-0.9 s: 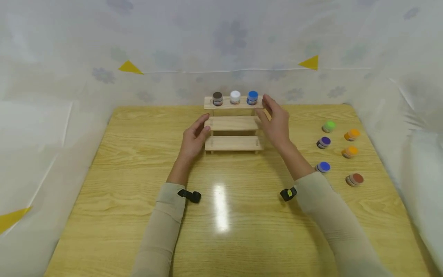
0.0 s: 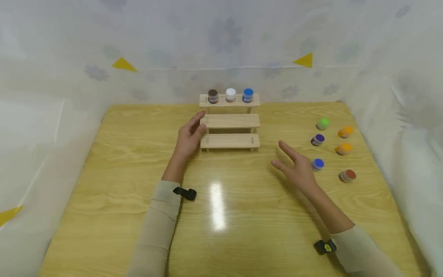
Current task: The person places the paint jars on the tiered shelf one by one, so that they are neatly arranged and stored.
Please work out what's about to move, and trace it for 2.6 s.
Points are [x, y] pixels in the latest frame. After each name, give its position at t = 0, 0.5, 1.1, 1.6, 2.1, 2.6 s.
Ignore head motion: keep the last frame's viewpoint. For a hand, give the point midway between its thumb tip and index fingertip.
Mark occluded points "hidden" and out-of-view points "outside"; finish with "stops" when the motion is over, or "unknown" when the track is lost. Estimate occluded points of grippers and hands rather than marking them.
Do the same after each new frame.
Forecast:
royal blue paint jar: [317, 165] [317, 165] [317, 165] [317, 165] [309, 159] [272, 144]
right hand: [278, 150] [298, 170] [326, 176] [320, 162] [310, 157] [273, 142]

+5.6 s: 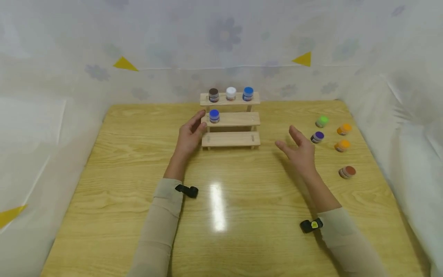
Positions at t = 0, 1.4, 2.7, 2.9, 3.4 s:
dark purple paint jar: [318, 137] [318, 135] [278, 125] [268, 120] [241, 114]
right hand: [286, 134] [322, 130] [281, 122] [269, 117] [241, 113]

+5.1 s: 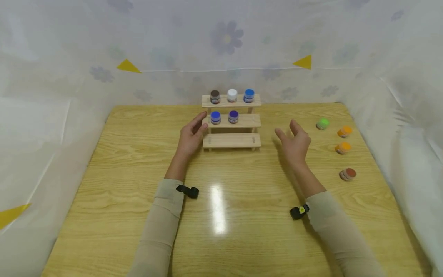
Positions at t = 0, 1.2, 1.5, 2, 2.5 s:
green paint jar: [323, 124] [324, 124] [324, 124] [319, 124] [294, 122]
right hand: [286, 124] [326, 122] [328, 121] [320, 122] [294, 120]

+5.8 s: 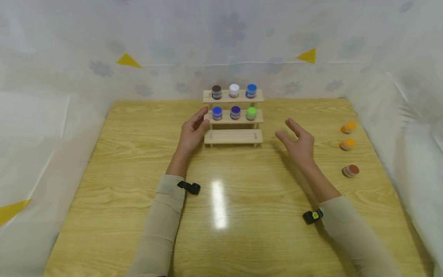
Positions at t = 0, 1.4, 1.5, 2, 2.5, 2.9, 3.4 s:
reddish-brown paint jar: [351, 171] [351, 171] [351, 171] [351, 171] [352, 171] [346, 167] [318, 155]
right hand: [285, 125] [336, 179] [341, 182] [368, 184] [358, 170] [347, 167] [321, 154]

